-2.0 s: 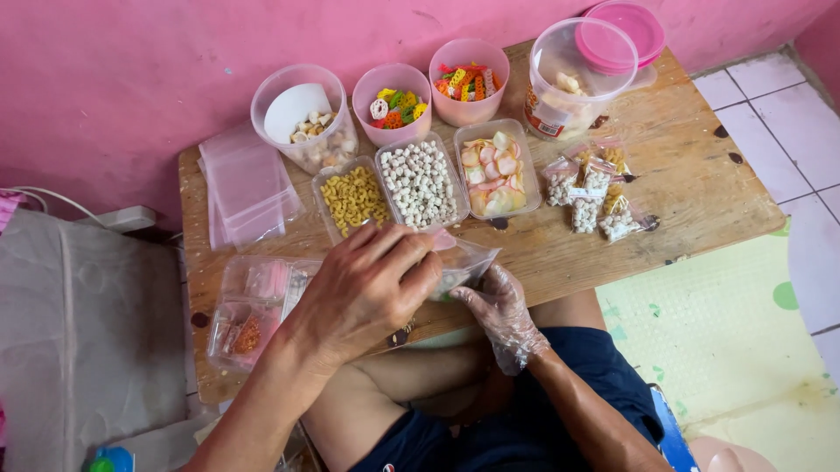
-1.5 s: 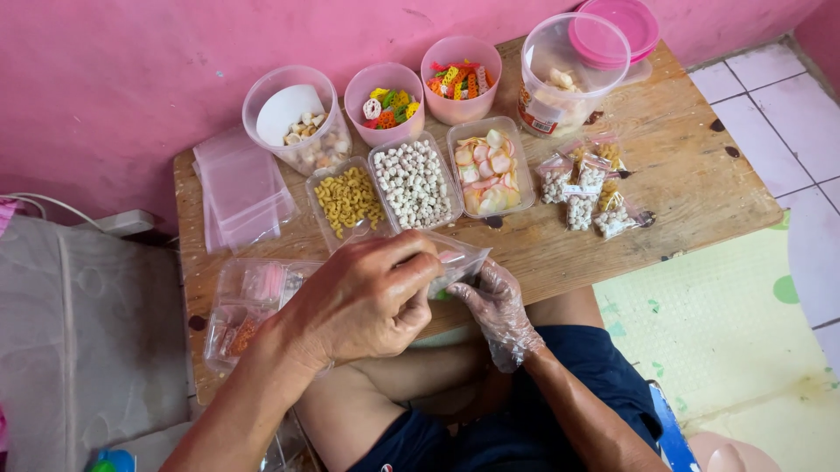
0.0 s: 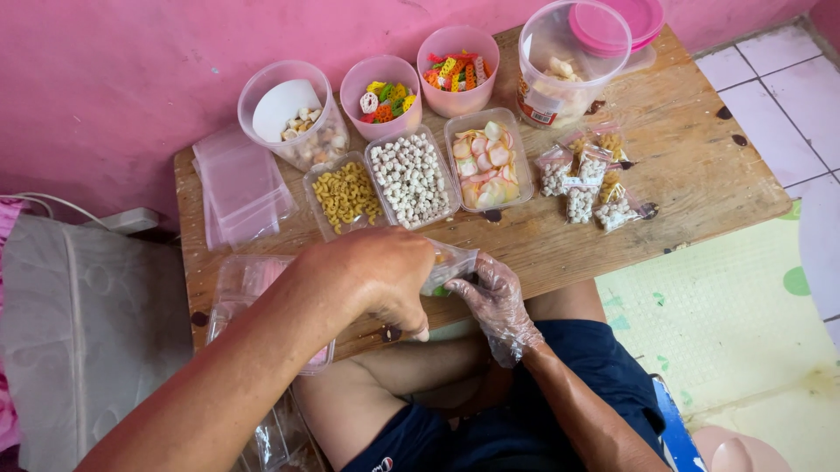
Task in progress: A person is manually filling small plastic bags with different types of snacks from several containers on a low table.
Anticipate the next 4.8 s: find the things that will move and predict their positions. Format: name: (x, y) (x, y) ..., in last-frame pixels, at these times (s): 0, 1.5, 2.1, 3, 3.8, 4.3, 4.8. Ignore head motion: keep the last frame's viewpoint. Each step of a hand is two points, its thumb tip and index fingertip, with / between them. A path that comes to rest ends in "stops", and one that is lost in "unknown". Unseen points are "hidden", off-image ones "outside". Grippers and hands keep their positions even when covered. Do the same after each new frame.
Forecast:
clear zip bag filled with snacks: (448, 270) (425, 282) (425, 289) (388, 342) outside outside outside
left hand: (415, 341)/(407, 291) (416, 288)/(378, 235) (411, 301)/(378, 258) (367, 364)/(359, 334) outside outside outside
right hand: (442, 286)/(449, 274) (435, 285)/(447, 260) (439, 290)/(461, 255) (408, 351)/(415, 323) (375, 400)/(367, 377) (394, 384)/(388, 366) (406, 373)/(402, 355)

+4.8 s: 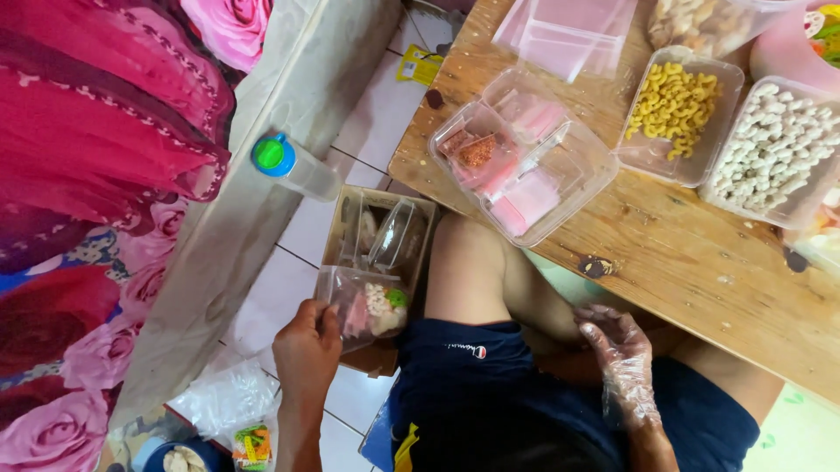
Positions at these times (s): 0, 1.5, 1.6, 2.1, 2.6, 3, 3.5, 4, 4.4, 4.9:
clear zip bag filled with snacks: (364, 305) (370, 291) (373, 293) (377, 289) (383, 280) (383, 278) hidden hidden hidden hidden
empty clear zip bag: (572, 26) (572, 26) (572, 26) (572, 26) (572, 26) (572, 26) (572, 26) (572, 26) (572, 26) outside
left hand: (331, 314)/(327, 307) (383, 307)/(353, 283) (387, 308)/(354, 283) (384, 303)/(361, 288) (384, 298)/(385, 291) (400, 288)/(387, 282) (509, 161)/(490, 141) (738, 23)/outside (715, 25)/outside (689, 3)/outside
right hand: (584, 329)/(590, 311) (449, 360)/(440, 325) (425, 361)/(400, 329) (394, 352)/(372, 334) (407, 343)/(410, 334) (462, 360)/(451, 328) (807, 282)/outside (824, 276)/outside (811, 275)/(836, 274) (809, 273)/(837, 274)

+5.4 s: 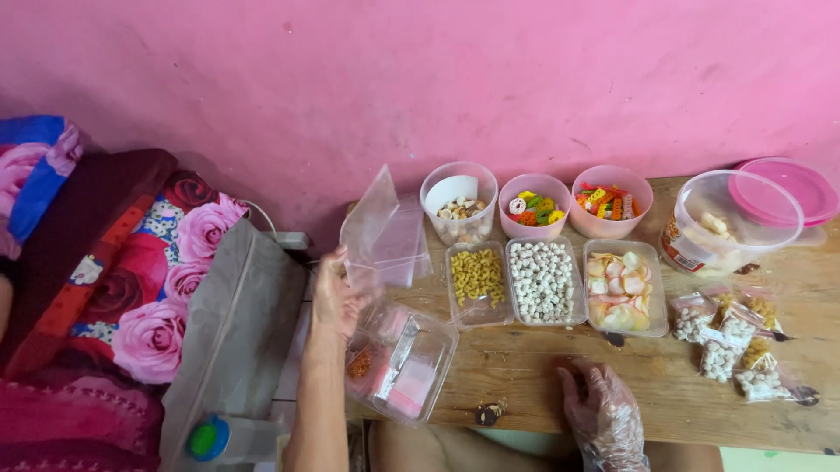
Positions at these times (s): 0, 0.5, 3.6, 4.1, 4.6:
empty clear zip bag: (366, 236) (441, 321) outside outside (504, 449)
left hand: (344, 255)/(357, 253) (420, 378)/(453, 326) outside/(607, 447) outside/(610, 423) outside/(526, 374)
right hand: (564, 375)/(575, 367) (570, 419)/(568, 404) unknown

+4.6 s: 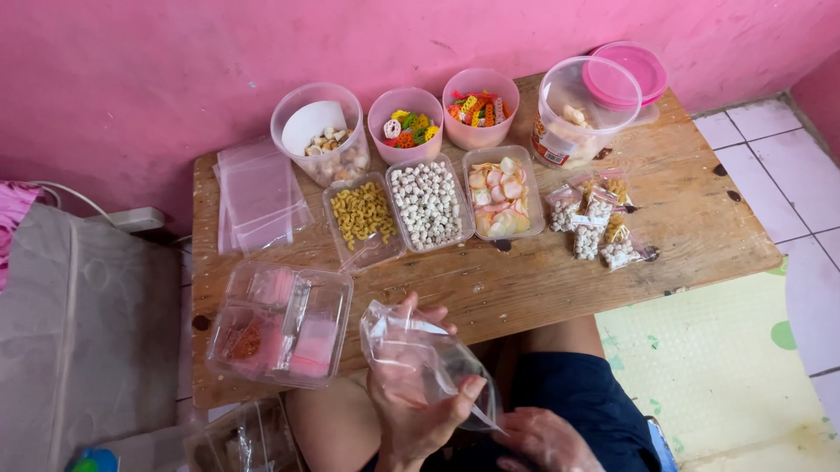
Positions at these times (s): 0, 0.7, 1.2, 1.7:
empty clear zip bag: (423, 364) (499, 430) (488, 421) (512, 441)
left hand: (477, 388)/(403, 302) (535, 449)/(480, 357) (514, 449)/(478, 353) (519, 468)/(509, 368)
right hand: (507, 462)/(516, 443) (531, 455)/(543, 428) (562, 450)/(621, 449) (536, 431)/(540, 401)

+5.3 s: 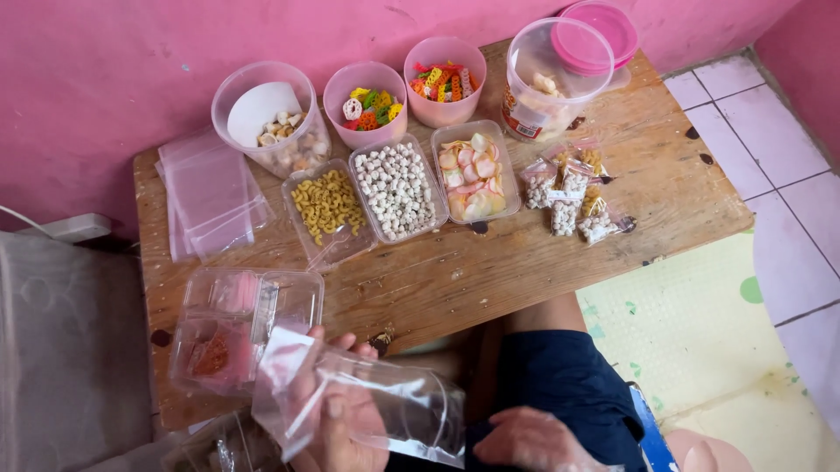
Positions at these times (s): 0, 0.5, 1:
empty clear zip bag: (361, 400) (456, 424) (454, 421)
left hand: (337, 397)/(319, 332) (445, 428)/(443, 374) (426, 470)/(388, 349)

